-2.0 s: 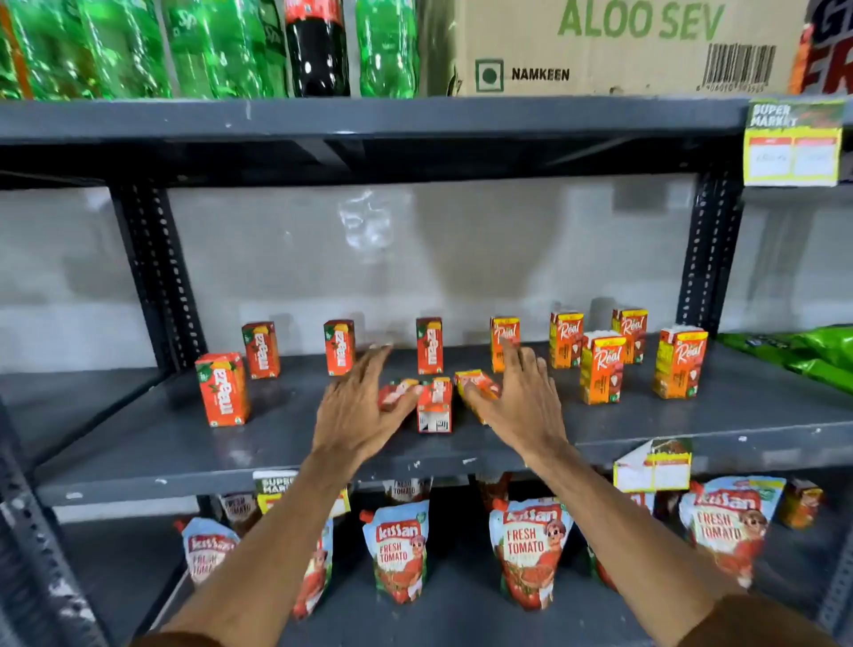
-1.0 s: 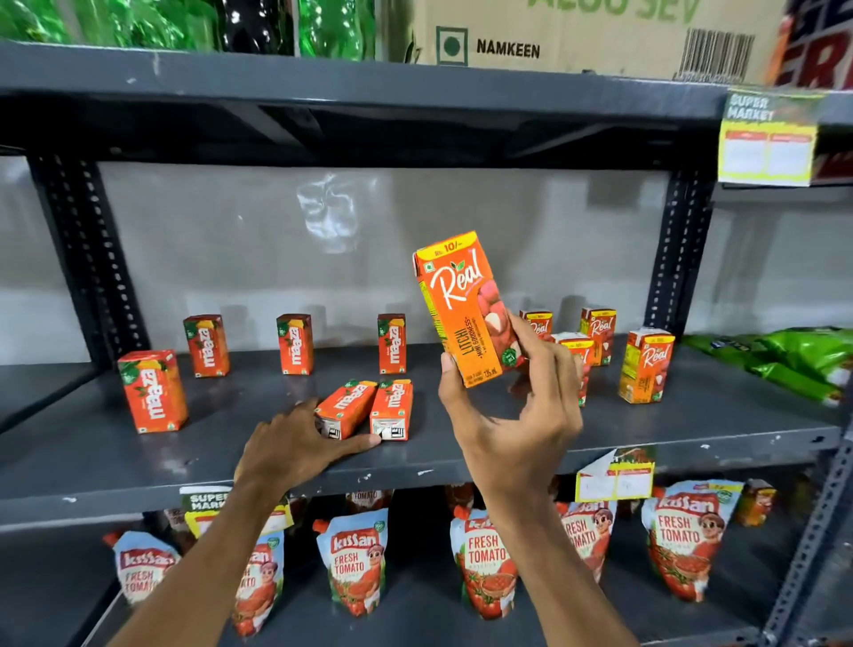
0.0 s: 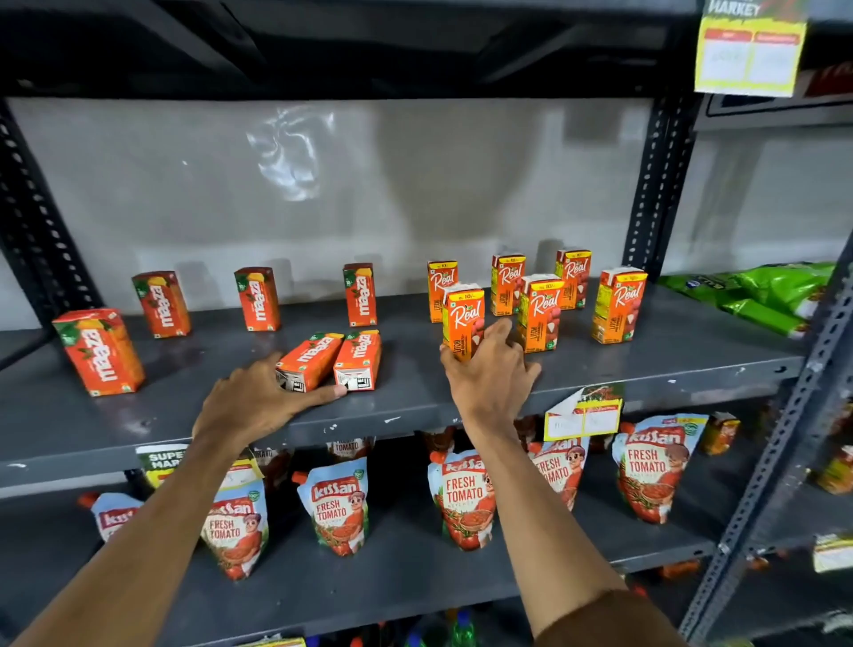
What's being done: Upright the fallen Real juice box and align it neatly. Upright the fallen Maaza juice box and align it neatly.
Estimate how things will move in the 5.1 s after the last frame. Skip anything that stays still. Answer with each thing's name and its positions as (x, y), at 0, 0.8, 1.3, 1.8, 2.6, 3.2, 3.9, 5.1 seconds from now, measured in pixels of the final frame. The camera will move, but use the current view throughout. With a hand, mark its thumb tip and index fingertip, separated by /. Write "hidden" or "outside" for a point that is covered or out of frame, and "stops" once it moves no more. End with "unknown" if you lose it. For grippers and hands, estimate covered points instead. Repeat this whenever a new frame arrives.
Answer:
red Maaza juice box: (357, 359) (357, 349) (365, 344) (337, 231) (358, 327) (360, 335) (325, 333) (325, 333)
red Maaza juice box: (309, 362) (309, 362) (309, 362) (309, 362) (309, 362) (309, 362) (302, 357) (163, 274)
left hand: (344, 387)/(292, 366) (304, 350)/(289, 366) (291, 345)/(286, 379) (292, 346)/(294, 368) (314, 352)/(284, 375) (337, 380)/(291, 374) (246, 393)/(228, 390) (236, 397)/(233, 375)
right hand: (444, 340)/(498, 324) (314, 349)/(377, 320) (340, 355)/(367, 358) (299, 285)/(393, 222) (340, 348)/(388, 326) (337, 363)/(389, 333) (258, 364)/(321, 357) (123, 338)/(213, 286)

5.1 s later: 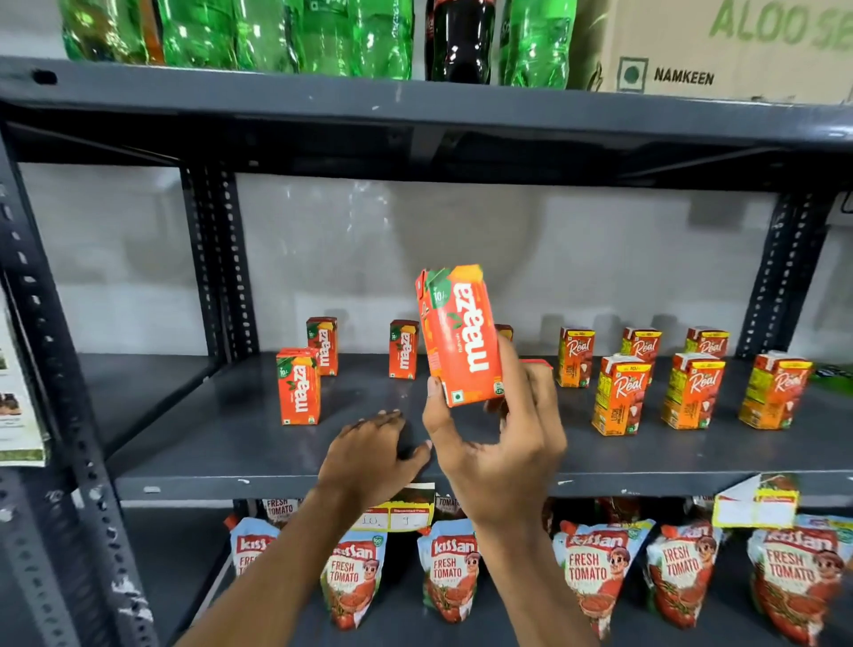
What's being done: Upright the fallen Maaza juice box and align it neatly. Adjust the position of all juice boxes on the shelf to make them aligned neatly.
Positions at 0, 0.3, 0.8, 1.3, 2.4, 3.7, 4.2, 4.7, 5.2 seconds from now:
red Maaza juice box: (537, 374) (537, 374) (537, 374) (537, 374) (526, 397) (508, 392) stops
red Maaza juice box: (460, 335) (429, 390) (412, 348) (406, 382) (400, 388) (405, 388) stops
left hand: (424, 443)/(404, 420) (408, 437)/(391, 411) (407, 438)/(392, 416) (398, 431)/(373, 428) (428, 412)/(392, 427) (424, 423)/(377, 392) (393, 405)/(361, 396) (283, 422)/(275, 403) (285, 426)/(280, 419)
right hand: (439, 386)/(489, 347) (415, 410)/(440, 390) (388, 378)/(425, 367) (373, 402)/(424, 388) (481, 401)/(554, 383) (479, 421)/(528, 400) (418, 423)/(450, 393) (297, 432)/(302, 412) (294, 434)/(300, 406)

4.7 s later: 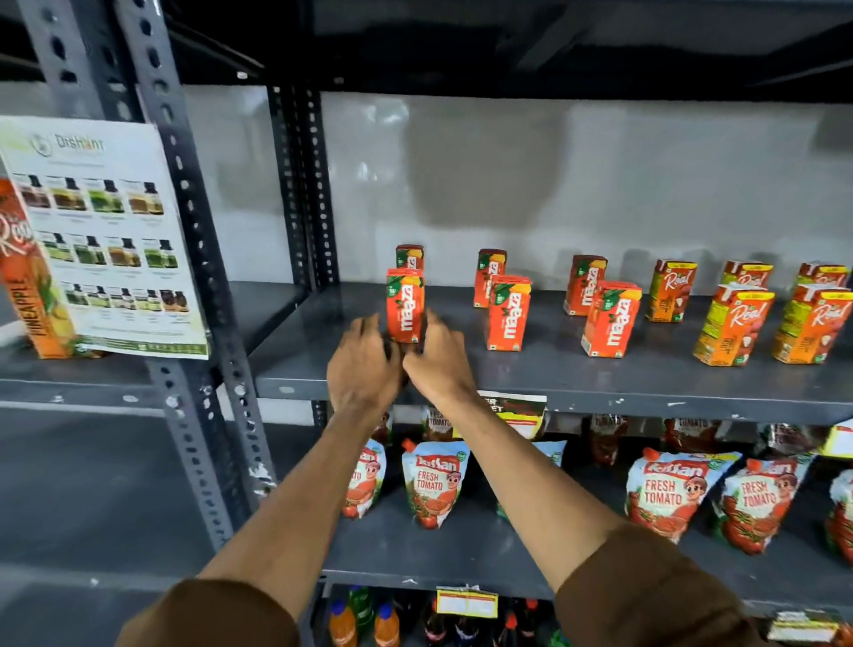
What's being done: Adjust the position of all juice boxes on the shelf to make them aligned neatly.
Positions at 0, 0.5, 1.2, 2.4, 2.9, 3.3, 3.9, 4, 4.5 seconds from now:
orange Real juice box: (733, 326) (733, 326) (733, 326) (716, 321) (715, 320) (715, 319) (718, 319) (720, 321) (742, 323)
orange Real juice box: (812, 324) (812, 324) (812, 324) (803, 322) (804, 321) (803, 321) (803, 321) (803, 321) (833, 321)
left hand: (393, 337)/(381, 321) (394, 341)/(386, 336) (460, 329)/(450, 290) (753, 353)/(686, 332) (752, 350)/(685, 328) (753, 350)/(682, 325) (758, 350)/(680, 324) (762, 350)/(683, 324) outside/(817, 316)
right hand: (407, 347)/(407, 330) (403, 350)/(404, 325) (476, 328)/(487, 275) (792, 352)/(830, 339) (794, 351)/(829, 340) (792, 352)/(829, 340) (790, 350)/(828, 337) (788, 350)/(830, 333) outside

